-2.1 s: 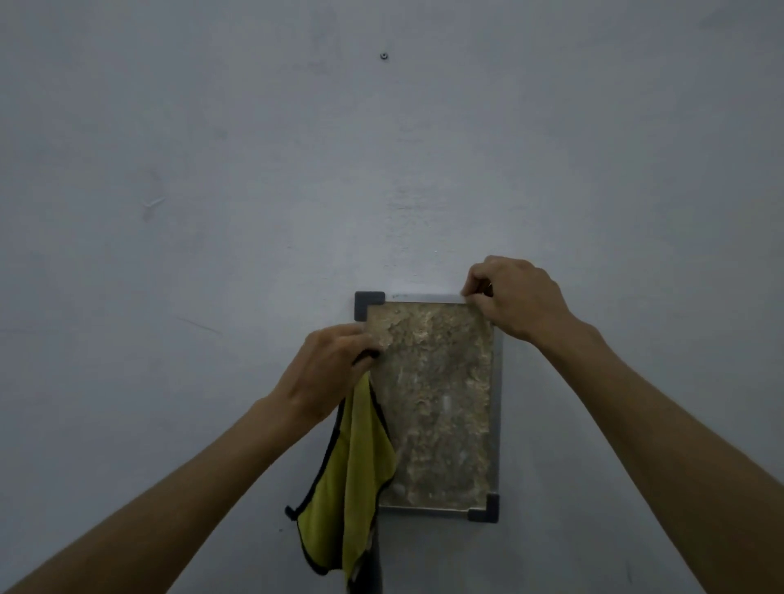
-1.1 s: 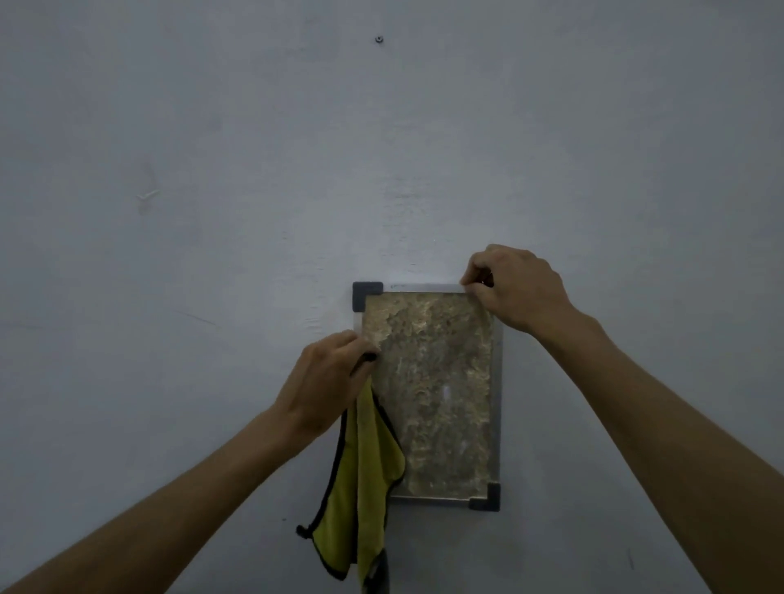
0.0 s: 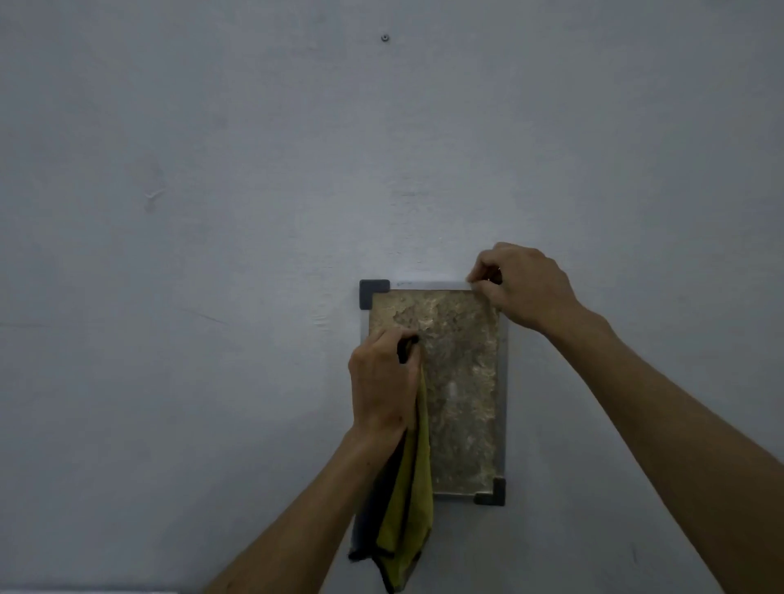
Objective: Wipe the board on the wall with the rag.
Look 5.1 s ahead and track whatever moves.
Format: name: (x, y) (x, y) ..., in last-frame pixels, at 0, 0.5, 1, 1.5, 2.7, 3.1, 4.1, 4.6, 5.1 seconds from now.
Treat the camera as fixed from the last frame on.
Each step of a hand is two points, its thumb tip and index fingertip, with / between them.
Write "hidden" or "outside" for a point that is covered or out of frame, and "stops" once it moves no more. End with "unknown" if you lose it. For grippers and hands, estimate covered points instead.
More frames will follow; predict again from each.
yellow rag with black trim: (402, 484) (416, 485) (424, 478) (420, 456) (393, 460) (384, 460) (384, 490) (366, 459) (349, 479)
left hand: (418, 343)/(420, 333) (436, 345)/(435, 336) (439, 332)/(438, 322) (426, 317)/(429, 311) (411, 335)/(419, 335) (401, 336)/(408, 333) (399, 364)/(404, 357) (370, 332)/(375, 325) (374, 358)/(382, 356)

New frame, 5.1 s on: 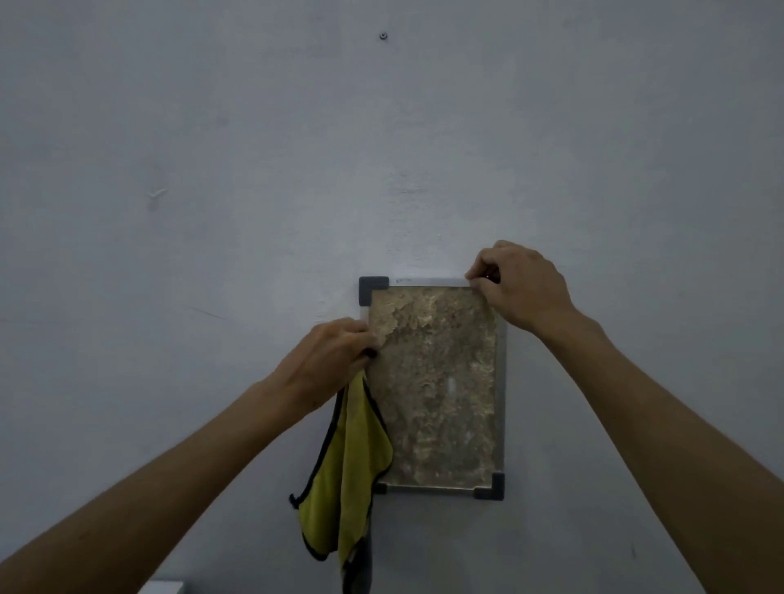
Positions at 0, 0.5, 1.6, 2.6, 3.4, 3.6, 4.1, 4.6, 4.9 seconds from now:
yellow rag with black trim: (348, 472) (350, 471) (364, 480) (378, 456) (384, 440) (393, 464) (401, 453) (412, 445) (411, 443)
left hand: (373, 354)/(381, 351) (372, 347)/(376, 340) (380, 354)/(378, 355) (386, 330)/(386, 320) (400, 310)/(403, 305) (411, 337)/(414, 333) (421, 330)/(425, 328) (435, 315)/(439, 312) (423, 316)/(427, 308)

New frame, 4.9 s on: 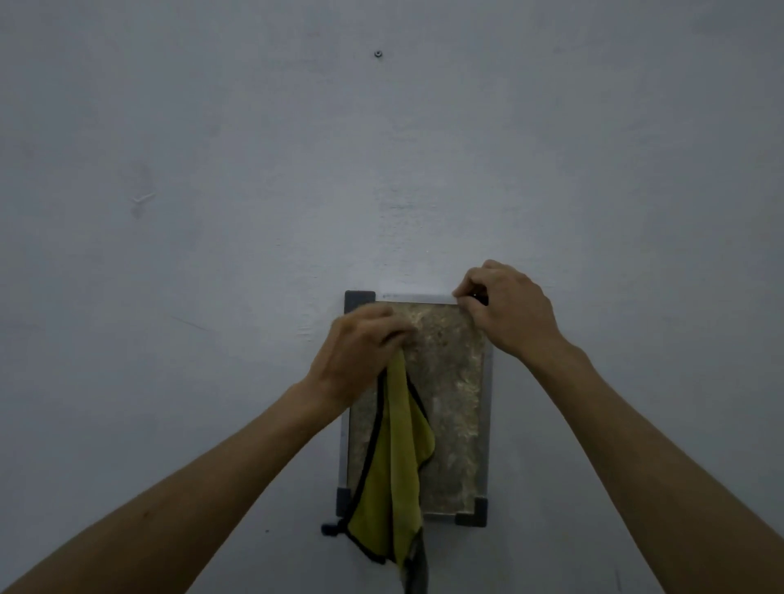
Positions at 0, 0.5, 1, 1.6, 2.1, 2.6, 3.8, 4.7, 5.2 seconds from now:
yellow rag with black trim: (391, 465) (386, 472) (417, 479) (421, 493) (418, 475) (414, 468) (352, 502) (338, 493) (338, 500)
left hand: (408, 333)/(413, 325) (401, 346)/(404, 339) (419, 345)/(418, 336) (439, 371)/(439, 371) (437, 350)/(438, 354) (432, 343)/(436, 343) (364, 365)/(366, 364) (356, 356)/(354, 354) (362, 370)/(366, 367)
right hand: (460, 293)/(458, 295) (460, 294)/(458, 295) (460, 293)/(458, 295) (463, 296)/(459, 295) (479, 304)/(473, 295) stops

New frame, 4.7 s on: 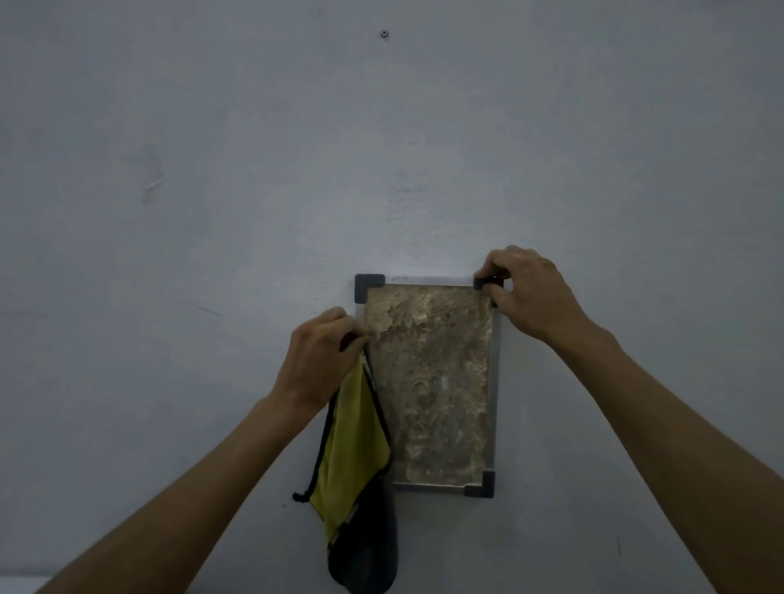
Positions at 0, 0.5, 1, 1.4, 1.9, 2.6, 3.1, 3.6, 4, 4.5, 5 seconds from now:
yellow rag with black trim: (354, 468) (354, 474) (354, 480) (376, 467) (361, 487) (377, 462) (406, 471) (387, 491) (414, 489) (393, 489) (453, 472)
left hand: (367, 338)/(366, 336) (374, 351)/(377, 349) (383, 356)/(386, 352) (381, 338)/(384, 331) (394, 368)/(398, 364) (394, 333)/(397, 330) (411, 345)/(415, 341) (421, 382)/(426, 387) (420, 369)/(424, 374) (421, 368)/(425, 372) (430, 356)/(431, 364)
right hand: (489, 284)/(482, 281) (488, 285)/(482, 280) (488, 285)/(482, 282) (489, 285)/(482, 282) (489, 284)/(481, 281) (487, 284)/(480, 281) (488, 284)/(482, 280) (489, 283)/(482, 280) (493, 292)/(483, 276) (495, 300)/(482, 274) (433, 386)/(433, 367)

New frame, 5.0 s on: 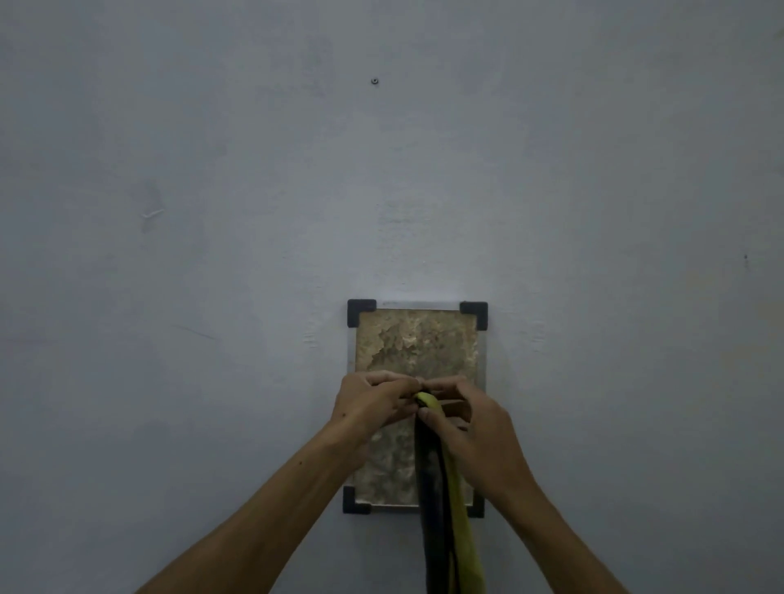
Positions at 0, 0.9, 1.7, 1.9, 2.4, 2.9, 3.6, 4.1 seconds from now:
yellow rag with black trim: (443, 490) (423, 471) (435, 492) (423, 484) (446, 508) (441, 483) (461, 505) (467, 491)
left hand: (420, 377)/(421, 385) (372, 321)/(378, 298) (395, 333)/(382, 298) (400, 336)/(387, 298) (410, 344)/(387, 303) stops
right hand: (423, 406)/(423, 388) (404, 376)/(419, 359) (425, 389)/(422, 378) (429, 364)/(429, 353) (422, 385)/(422, 376) (447, 356)/(452, 350) (453, 368)/(459, 364) (465, 356)/(469, 354)

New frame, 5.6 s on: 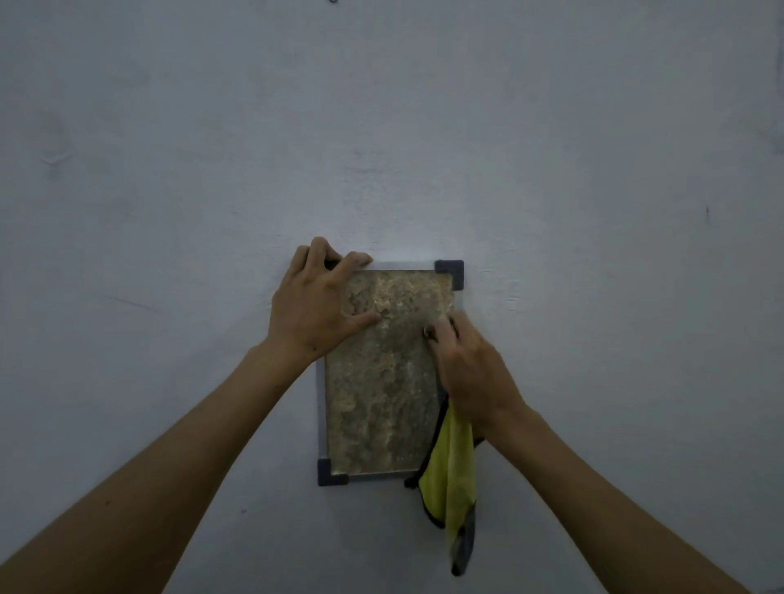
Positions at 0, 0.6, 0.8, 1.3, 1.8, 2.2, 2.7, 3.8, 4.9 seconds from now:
yellow rag with black trim: (451, 463) (436, 468) (430, 479) (444, 462) (426, 492) (426, 494) (430, 482) (384, 492) (398, 495)
left hand: (382, 317)/(364, 261) (380, 314)/(363, 261) (380, 316)/(363, 261) (380, 316)/(364, 262) (379, 317)/(363, 261) (378, 318)/(361, 260) (380, 314)/(363, 258) (349, 312)/(347, 257) (331, 326)/(334, 251)
right hand: (435, 342)/(432, 335) (424, 341)/(422, 330) (415, 364)/(409, 354) (440, 336)/(442, 328) (421, 364)/(424, 352) (423, 366)/(426, 359) (441, 352)/(445, 349) (379, 357)/(381, 349) (368, 379)/(362, 370)

